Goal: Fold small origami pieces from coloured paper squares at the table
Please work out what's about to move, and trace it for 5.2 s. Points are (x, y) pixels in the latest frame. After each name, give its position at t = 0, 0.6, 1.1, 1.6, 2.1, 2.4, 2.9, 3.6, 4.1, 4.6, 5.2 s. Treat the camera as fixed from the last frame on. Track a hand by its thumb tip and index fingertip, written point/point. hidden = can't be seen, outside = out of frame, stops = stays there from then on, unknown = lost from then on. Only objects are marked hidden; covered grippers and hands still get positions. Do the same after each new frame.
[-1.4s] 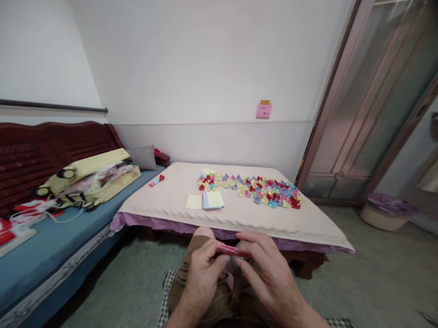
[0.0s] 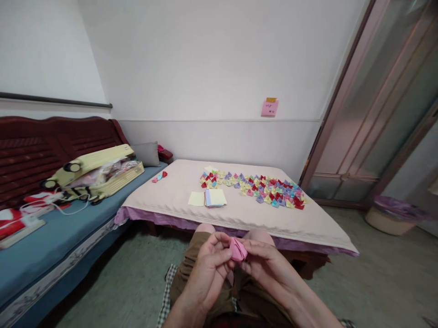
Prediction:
pink origami piece: (237, 251) (236, 249) (233, 245) (228, 244) (230, 244) (233, 245) (234, 245) (235, 254) (233, 261) stops
left hand: (233, 250)/(229, 240) (234, 257)/(239, 246) (228, 252)/(236, 246) (220, 244)/(225, 249) (223, 249)/(228, 253) (226, 253)/(232, 256) (229, 252)/(237, 256) (228, 250)/(227, 241) (230, 252)/(229, 244) (229, 255)/(231, 243) (226, 253)/(229, 240)
right hand: (243, 247)/(239, 246) (241, 245)/(239, 245) (239, 243)/(239, 244) (233, 256)/(233, 252) (234, 248)/(235, 255) (236, 247)/(235, 254) (235, 247)/(234, 251) (235, 254)/(232, 254) (234, 255)/(233, 259) (238, 258)/(233, 258) (234, 258)/(237, 267)

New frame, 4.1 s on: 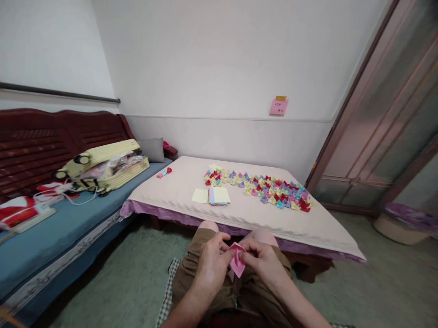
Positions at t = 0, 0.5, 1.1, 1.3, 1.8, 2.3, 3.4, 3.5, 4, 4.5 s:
pink origami piece: (237, 259) (237, 259) (235, 260) (235, 259) (237, 262) (238, 258) (231, 247) (231, 246) (240, 229) (252, 206)
left hand: (234, 250)/(234, 242) (233, 252)/(235, 241) (230, 251)/(233, 238) (230, 249)/(234, 239) (232, 251)/(235, 237) (232, 253)/(234, 238) (229, 250)/(230, 232) (230, 249)/(230, 233) (216, 246)/(217, 237) (219, 225)/(220, 225)
right hand: (238, 253)/(237, 257) (242, 256)/(237, 256) (238, 256)/(241, 265) (239, 251)/(238, 262) (241, 248)/(237, 257) (243, 255)/(241, 260) (237, 252)/(234, 251) (238, 250)/(234, 250) (248, 228)/(244, 232) (256, 205)/(255, 209)

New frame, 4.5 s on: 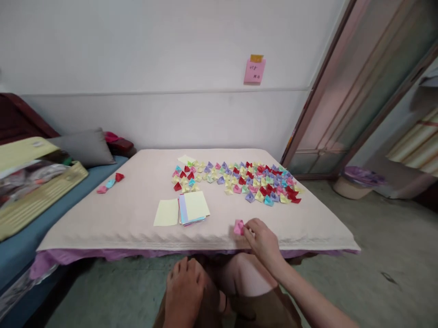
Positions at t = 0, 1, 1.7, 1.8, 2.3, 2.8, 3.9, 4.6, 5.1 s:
pink origami piece: (239, 228) (239, 198) stops
pale yellow paper square: (196, 205) (197, 205) (211, 210) (215, 215) (222, 244) outside outside outside outside
left hand: (195, 272)/(197, 266) (193, 271)/(195, 260) (192, 269)/(195, 269) (192, 270)/(195, 270) (195, 289)/(193, 269) outside unknown
right hand: (245, 227)/(244, 233) (213, 214)/(209, 210) (216, 212)/(215, 211) (220, 219)/(219, 219) (227, 251)/(230, 251) outside unknown

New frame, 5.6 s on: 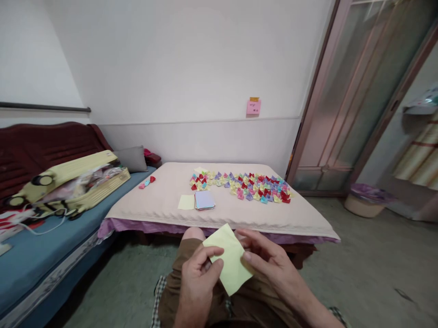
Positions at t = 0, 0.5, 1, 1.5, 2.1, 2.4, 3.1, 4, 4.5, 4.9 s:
pale yellow paper square: (229, 258) (230, 249) (228, 251) (239, 253) (237, 256) (242, 255) (231, 246) (238, 254) (237, 255) (237, 247)
left hand: (221, 259)/(222, 253) (223, 261)/(222, 252) (216, 257)/(225, 255) (223, 263)/(216, 249) (227, 263)/(228, 268) (220, 257)/(214, 242) (224, 251)/(228, 253) (236, 264)/(235, 261) (233, 263)/(233, 259) (236, 268)/(236, 259)
right hand: (243, 254)/(235, 233) (241, 255)/(238, 248) (244, 252)/(238, 255) (262, 263)/(255, 264) (256, 257)/(251, 236) (252, 256)/(250, 234) (244, 262)/(240, 230) (249, 253)/(245, 230) (250, 276)/(244, 273) (249, 258)/(255, 270)

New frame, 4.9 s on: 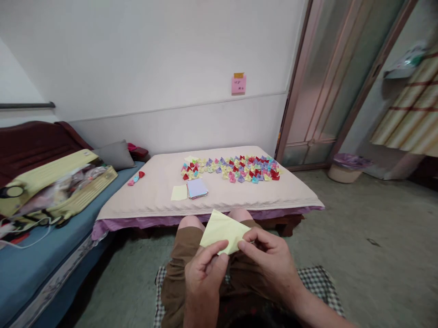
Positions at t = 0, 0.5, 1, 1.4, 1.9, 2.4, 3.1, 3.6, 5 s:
pale yellow paper square: (226, 232) (224, 233) (223, 233) (223, 232) (222, 233) (221, 231) (216, 226) (226, 238) (223, 233)
left hand: (226, 253)/(227, 243) (231, 254)/(215, 243) (228, 252)/(215, 245) (229, 251)/(215, 245) (225, 247)/(213, 246) (218, 243)/(198, 234) (210, 241)/(210, 239) (211, 257)/(219, 250) (221, 250)/(205, 242)
right hand: (238, 241)/(245, 252) (235, 242)/(242, 250) (233, 240)/(242, 248) (233, 238)/(242, 244) (227, 245)/(232, 223) (237, 239)/(239, 222) (240, 251)/(243, 221) (240, 257)/(234, 258) (228, 241)/(241, 250)

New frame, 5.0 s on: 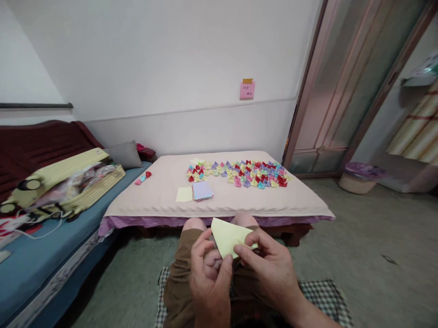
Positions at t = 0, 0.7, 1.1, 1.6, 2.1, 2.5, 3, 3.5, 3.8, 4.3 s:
left hand: (229, 253)/(213, 244) (230, 252)/(210, 234) (231, 253)/(210, 236) (231, 251)/(210, 236) (231, 252)/(210, 236) (231, 249)/(209, 235) (231, 248)/(209, 235) (237, 250)/(231, 241) stops
right hand: (236, 245)/(249, 255) (237, 242)/(249, 253) (237, 244)/(248, 253) (236, 244)/(247, 235) (243, 237)/(244, 228) (232, 248)/(237, 232) (244, 235)/(244, 231) (244, 242)/(242, 231) (245, 243)/(244, 233) (240, 245)/(242, 241)

